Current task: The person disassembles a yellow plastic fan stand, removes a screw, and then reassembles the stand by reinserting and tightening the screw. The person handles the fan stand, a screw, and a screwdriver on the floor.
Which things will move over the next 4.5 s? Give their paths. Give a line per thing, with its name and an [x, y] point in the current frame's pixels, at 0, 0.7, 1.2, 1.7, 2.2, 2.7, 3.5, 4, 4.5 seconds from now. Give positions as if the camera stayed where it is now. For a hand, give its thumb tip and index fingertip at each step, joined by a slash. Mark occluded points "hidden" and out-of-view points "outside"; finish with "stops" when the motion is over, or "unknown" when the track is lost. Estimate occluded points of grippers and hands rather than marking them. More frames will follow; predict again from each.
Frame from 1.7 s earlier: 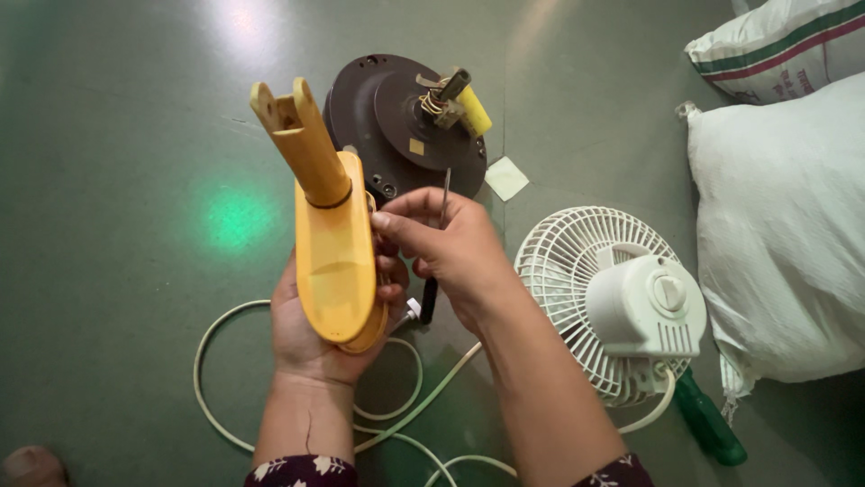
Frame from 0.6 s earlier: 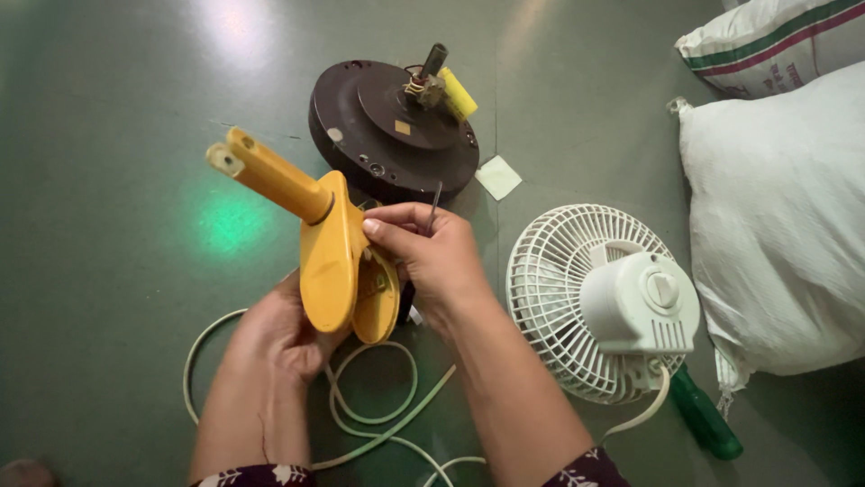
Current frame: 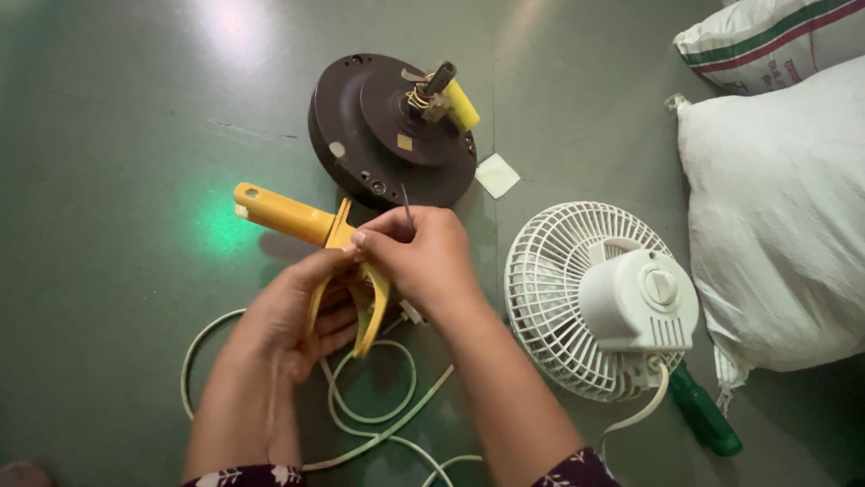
yellow plastic fan clamp stand: [338, 246] [309, 215] [353, 177] [393, 301] hidden hidden hidden hidden hidden
thin black-handled screwdriver: [414, 233] [399, 204] [484, 152] [609, 264] hidden hidden hidden hidden hidden
left hand: [343, 245]/[363, 263] [316, 240]/[333, 242] [366, 217]/[384, 211] [410, 358]/[435, 347] unknown
right hand: [358, 236]/[364, 236] [337, 221]/[352, 211] [400, 189]/[408, 173] [481, 349]/[505, 295] unknown

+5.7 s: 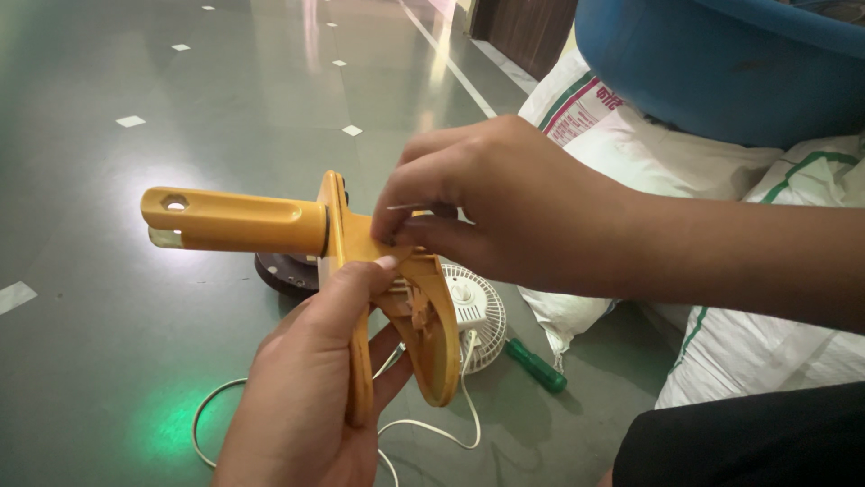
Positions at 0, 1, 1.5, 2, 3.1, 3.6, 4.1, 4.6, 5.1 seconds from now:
thin black-handled screwdriver: [435, 207] [436, 201] [432, 198] [443, 191] [441, 208] [435, 213] [435, 202] [432, 216] [433, 219]
right hand: [400, 244]/[385, 235] [398, 251]/[394, 231] [398, 255]/[388, 237] [397, 249]/[393, 230] [411, 256]/[403, 234] [404, 266]/[405, 231] [401, 257]/[402, 232] [401, 257]/[408, 229] [384, 252]/[415, 235]

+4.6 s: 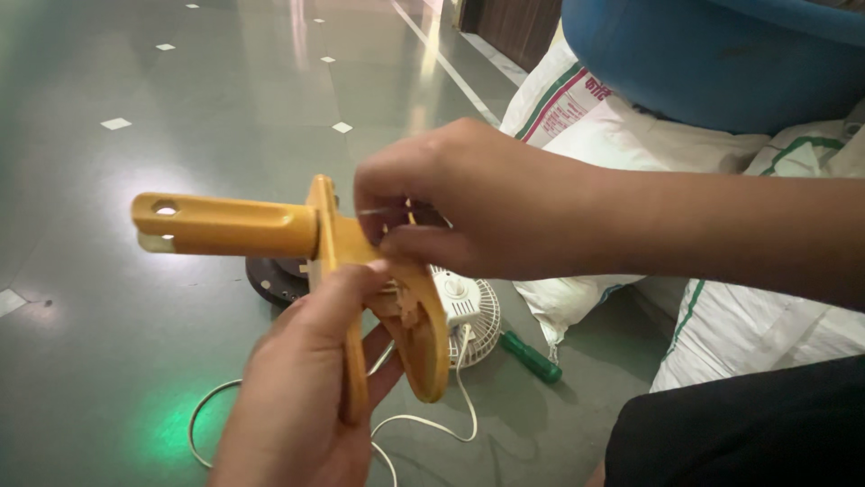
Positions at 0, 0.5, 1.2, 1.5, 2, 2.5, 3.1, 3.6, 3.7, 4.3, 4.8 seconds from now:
yellow plastic fan clamp stand: [341, 252] [346, 254] [338, 256] [336, 256] [339, 251] [334, 250] [333, 231] [333, 208] [330, 210] [335, 218] [336, 216]
thin black-handled screwdriver: [416, 210] [418, 213] [411, 227] [410, 229] [401, 240] [407, 257] [429, 239] [445, 225] [450, 217] [432, 163] [502, 166]
left hand: [365, 275]/[382, 264] [371, 277]/[380, 266] [363, 280]/[374, 273] [363, 280]/[369, 277] [377, 289]/[365, 278] [369, 285]/[363, 274] [322, 233]/[347, 224] [273, 237]/[333, 202] [280, 245]/[331, 211] [296, 251]/[300, 230] [332, 262]/[286, 236]
right hand: [386, 252]/[393, 224] [370, 248]/[401, 230] [376, 254]/[391, 227] [381, 258]/[383, 228] [379, 250]/[408, 237] [404, 252]/[385, 227] [379, 220]/[384, 205] [372, 201]/[341, 205] [372, 205]/[347, 213] [403, 167]/[411, 183] [381, 233]/[366, 214]

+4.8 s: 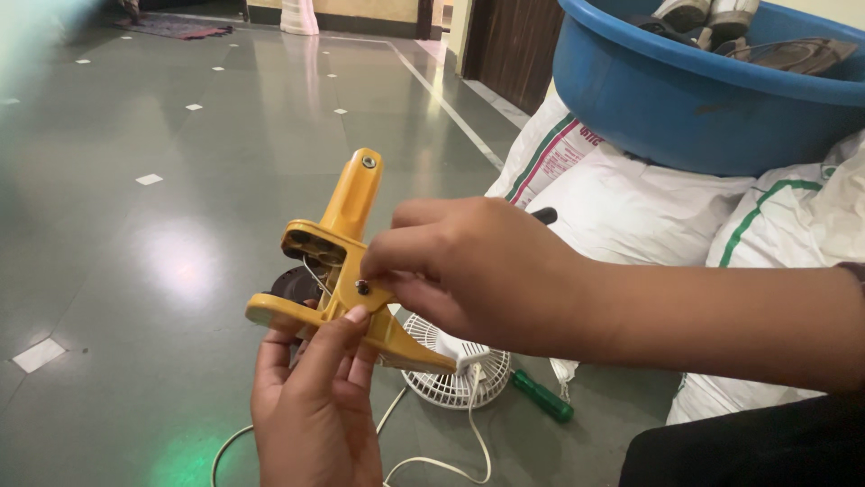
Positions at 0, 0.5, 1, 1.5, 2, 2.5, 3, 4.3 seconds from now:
yellow plastic fan clamp stand: [351, 276] [342, 277] [342, 281] [342, 282] [335, 283] [338, 282] [329, 289] [332, 298]
thin black-handled screwdriver: [493, 235] [494, 250] [495, 265] [499, 255] [500, 275] [450, 302] [438, 302] [444, 312]
left hand: [348, 319]/[307, 294] [343, 308]/[319, 289] [361, 319]/[315, 300] [375, 318]/[312, 311] [386, 333]/[303, 322] [389, 331]/[305, 314] [360, 325]/[294, 320] [359, 329]/[301, 319]
right hand: [391, 295]/[378, 279] [391, 303]/[369, 283] [381, 295]/[375, 284] [396, 308]/[407, 291] [395, 317]/[395, 296] [397, 307]/[398, 301] [411, 328]/[370, 296] [447, 348]/[374, 310]

